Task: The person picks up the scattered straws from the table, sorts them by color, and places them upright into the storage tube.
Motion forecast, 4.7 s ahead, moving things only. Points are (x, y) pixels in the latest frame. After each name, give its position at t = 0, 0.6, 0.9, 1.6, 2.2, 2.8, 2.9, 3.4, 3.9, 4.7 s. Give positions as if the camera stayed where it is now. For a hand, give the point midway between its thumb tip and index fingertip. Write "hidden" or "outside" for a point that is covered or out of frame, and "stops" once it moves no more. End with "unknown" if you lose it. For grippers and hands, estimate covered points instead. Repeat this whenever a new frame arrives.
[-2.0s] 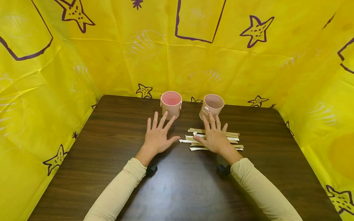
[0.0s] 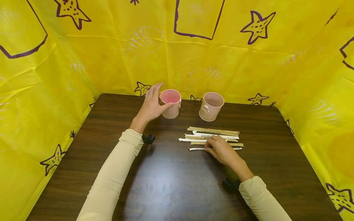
white paper-wrapped straw: (215, 149) (213, 150) (213, 149) (206, 118) (208, 95) (196, 79) (188, 84) (180, 92) (180, 97) (180, 97)
right hand: (204, 150) (201, 151) (201, 150) (205, 122) (209, 88) (197, 73) (190, 76) (181, 85) (188, 91) (200, 130)

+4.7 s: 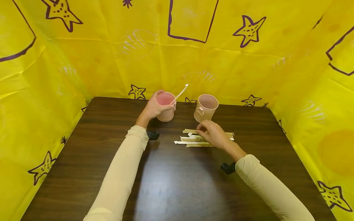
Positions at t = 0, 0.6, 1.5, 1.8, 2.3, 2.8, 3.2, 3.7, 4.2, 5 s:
white paper-wrapped straw: (203, 143) (203, 143) (201, 135) (200, 120) (205, 98) (191, 91) (177, 95) (173, 101) stops
right hand: (195, 132) (195, 143) (196, 136) (198, 121) (200, 98) (187, 89) (175, 92) (173, 96) (183, 103) (197, 135)

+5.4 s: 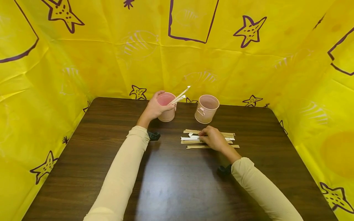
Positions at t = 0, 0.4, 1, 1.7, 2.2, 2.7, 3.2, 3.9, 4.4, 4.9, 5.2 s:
white paper-wrapped straw: (211, 137) (212, 138) (204, 123) (200, 99) (185, 96) (177, 96) (173, 98) (175, 101) stops
right hand: (197, 138) (197, 139) (198, 121) (205, 93) (190, 91) (180, 90) (176, 90) (188, 100) (191, 123) (193, 138) (194, 141)

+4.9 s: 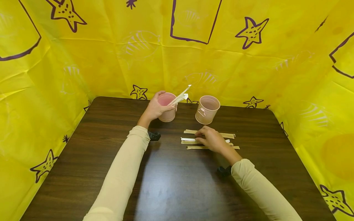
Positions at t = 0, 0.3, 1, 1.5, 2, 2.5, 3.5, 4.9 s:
white paper-wrapped straw: (205, 141) (205, 140) (203, 135) (204, 114) (201, 100) (182, 100) (175, 102) hidden
left hand: (168, 99) (167, 99) (168, 99) (168, 99) (167, 99) (167, 99) (167, 99) (183, 88)
right hand: (193, 139) (194, 141) (195, 135) (202, 112) (200, 99) (181, 97) (177, 96) (202, 146)

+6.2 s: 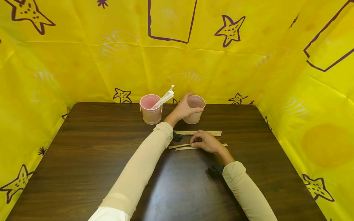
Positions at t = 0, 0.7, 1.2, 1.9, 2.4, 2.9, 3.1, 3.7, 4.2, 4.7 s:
brown paper-wrapped straw: (195, 144) (198, 144) (205, 134) (227, 95) (210, 96) (205, 98) (204, 105) stops
right hand: (189, 146) (194, 146) (202, 137) (219, 96) (206, 96) (201, 97) (202, 98) (200, 122) (189, 146) (189, 153)

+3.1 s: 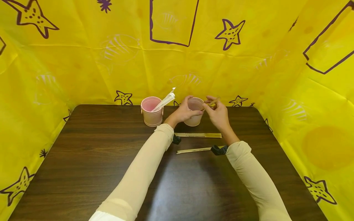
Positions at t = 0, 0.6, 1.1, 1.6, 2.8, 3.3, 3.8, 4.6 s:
brown paper-wrapped straw: (202, 149) (202, 149) (202, 149) (203, 151) (213, 125) (230, 109) (212, 103) (203, 103)
right hand: (203, 100) (201, 124) (190, 148) (190, 155) (208, 123) (235, 102) (218, 98) (206, 99)

